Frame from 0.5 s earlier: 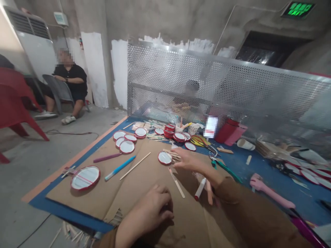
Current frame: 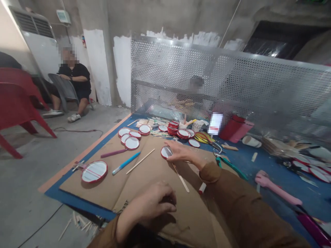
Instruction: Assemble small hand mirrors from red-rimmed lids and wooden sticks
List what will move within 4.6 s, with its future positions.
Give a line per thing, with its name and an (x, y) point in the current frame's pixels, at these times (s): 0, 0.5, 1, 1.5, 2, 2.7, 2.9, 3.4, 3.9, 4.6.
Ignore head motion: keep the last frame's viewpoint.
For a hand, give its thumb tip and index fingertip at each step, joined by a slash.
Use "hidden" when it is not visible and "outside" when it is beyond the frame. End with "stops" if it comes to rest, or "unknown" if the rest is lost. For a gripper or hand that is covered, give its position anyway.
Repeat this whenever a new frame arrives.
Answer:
red-rimmed lid: (167, 152) (190, 182) (189, 189) (186, 187) (186, 186) (186, 187) (186, 187) (186, 187) (184, 187) (179, 188)
left hand: (175, 211)/(176, 207) (175, 206)/(176, 196) (181, 202)/(179, 184) (182, 205)/(181, 180) (180, 208)/(180, 180) (178, 213)/(178, 188) (178, 214)/(177, 188) (178, 213)/(177, 188) (169, 191)/(173, 168) (158, 169)/(162, 171)
right hand: (169, 159)/(163, 143) (194, 192)/(187, 163) (191, 199)/(189, 169) (187, 196)/(187, 166) (187, 194)/(185, 167) (188, 194)/(184, 170) (188, 194)/(183, 172) (188, 195)/(181, 176) (185, 195)/(180, 173) (188, 171)/(184, 170)

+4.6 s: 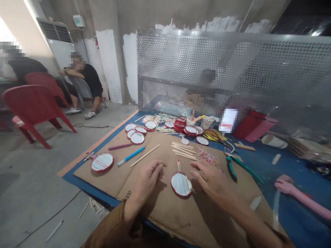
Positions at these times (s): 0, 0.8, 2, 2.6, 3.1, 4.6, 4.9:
long thin wooden stick: (145, 156) (144, 153) (157, 156) (165, 160) (165, 161) (161, 170) (162, 165)
green-handled pliers: (237, 166) (231, 164) (196, 172) (190, 173) (188, 174) (184, 188) (184, 182)
left hand: (160, 164)/(165, 166) (144, 156)/(144, 155) (157, 156)/(156, 163) (161, 162)/(161, 167) (162, 163)/(163, 168) (170, 172)/(172, 171) (162, 164)/(161, 168)
right hand: (192, 168)/(188, 167) (225, 162)/(237, 158) (192, 178)/(185, 170) (187, 185)/(180, 173) (185, 185)/(178, 173) (185, 200)/(177, 183) (188, 196)/(176, 178)

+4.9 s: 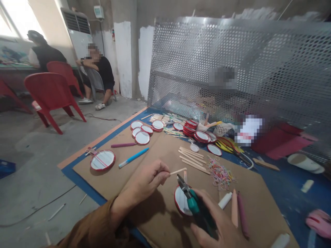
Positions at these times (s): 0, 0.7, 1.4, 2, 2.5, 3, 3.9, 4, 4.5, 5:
long thin wooden stick: (167, 175) (172, 181) (163, 180) (166, 177) (168, 179) (168, 177) (169, 178) (168, 178) (169, 181) (170, 182)
green-handled pliers: (192, 202) (190, 203) (181, 205) (184, 199) (184, 201) (185, 198) (185, 200) (185, 199) (188, 203) (192, 206)
left hand: (167, 174)/(166, 178) (173, 180)/(170, 183) (171, 187)/(172, 182) (169, 178)/(167, 185) (168, 179)/(166, 188) (168, 178)/(167, 185) (169, 180)/(168, 187) (169, 180)/(168, 187) (171, 181)/(172, 189) (172, 184)/(178, 185)
right hand: (195, 219)/(182, 193) (192, 216)/(181, 193) (188, 218)/(177, 187) (187, 211)/(178, 192) (188, 213)/(179, 190) (188, 210)/(179, 189) (187, 212)/(178, 190) (187, 214)/(178, 190) (190, 220)/(181, 191) (191, 223)/(181, 195)

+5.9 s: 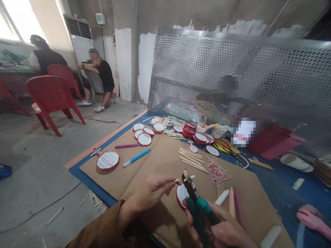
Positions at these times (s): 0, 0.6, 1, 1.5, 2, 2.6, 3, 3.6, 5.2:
pink hot glue gun: (312, 218) (312, 218) (312, 218) (312, 218) (312, 218) (312, 218) (312, 218) (312, 218) outside
long thin wooden stick: (173, 182) hidden hidden hidden (160, 182) (160, 182) (148, 181) (174, 164) (174, 164)
short wooden stick piece: (191, 178) (186, 177) (183, 177) (181, 179) (164, 164) (162, 163) (156, 159) (172, 175) (174, 181)
green-handled pliers: (198, 205) (203, 194) (191, 204) (187, 204) (211, 202) (236, 190) (245, 186) stops
right hand: (206, 233)/(183, 206) (202, 201)/(190, 193) (192, 216)/(182, 206) (186, 217)/(178, 210) (213, 216)/(202, 195) (213, 169)/(209, 163) (155, 177)/(154, 180) (235, 180)/(231, 182) outside

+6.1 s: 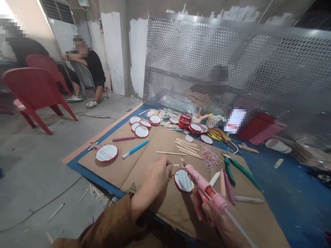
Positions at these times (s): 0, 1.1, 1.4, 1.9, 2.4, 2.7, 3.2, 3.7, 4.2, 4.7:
pink hot glue gun: (206, 189) (196, 194) (196, 195) (196, 194) (245, 194) (306, 205) (279, 195) stops
red-rimmed lid: (184, 180) (184, 180) (184, 180) (184, 180) (184, 180) (184, 180) (184, 180) (184, 179) (186, 180) (181, 195)
flat wooden popsicle stick: (183, 163) (183, 163) (183, 163) (183, 163) (183, 163) (183, 163) (183, 163) (182, 163) (183, 162) (174, 171)
short wooden stick piece: (176, 165) (175, 166) (175, 166) (175, 166) (175, 166) (175, 167) (174, 168) (172, 165) (171, 164) (170, 162)
right hand: (193, 200)/(188, 195) (191, 207)/(186, 204) (187, 210)/(185, 207) (189, 211)/(187, 206) (234, 203)/(216, 188) (292, 211)/(295, 209) (281, 190)/(287, 196) (180, 177)/(188, 168) (183, 180)/(192, 157) (178, 199)/(186, 170)

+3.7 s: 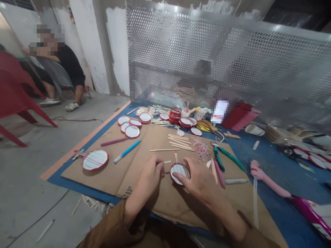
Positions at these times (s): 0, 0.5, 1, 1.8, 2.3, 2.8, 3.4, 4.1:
red-rimmed lid: (179, 174) (181, 174) (178, 190) (176, 189) (175, 188) (176, 189) (175, 189) (178, 187)
flat wooden popsicle stick: (176, 158) (176, 157) (169, 167) (167, 167) (167, 167) (167, 167) (167, 167) (169, 165)
right hand: (176, 172)/(182, 162) (179, 174)/(185, 151) (176, 194)/(180, 165) (175, 193)/(178, 164) (174, 193)/(177, 164) (174, 193)/(177, 165) (174, 193)/(175, 165) (176, 190)/(179, 163)

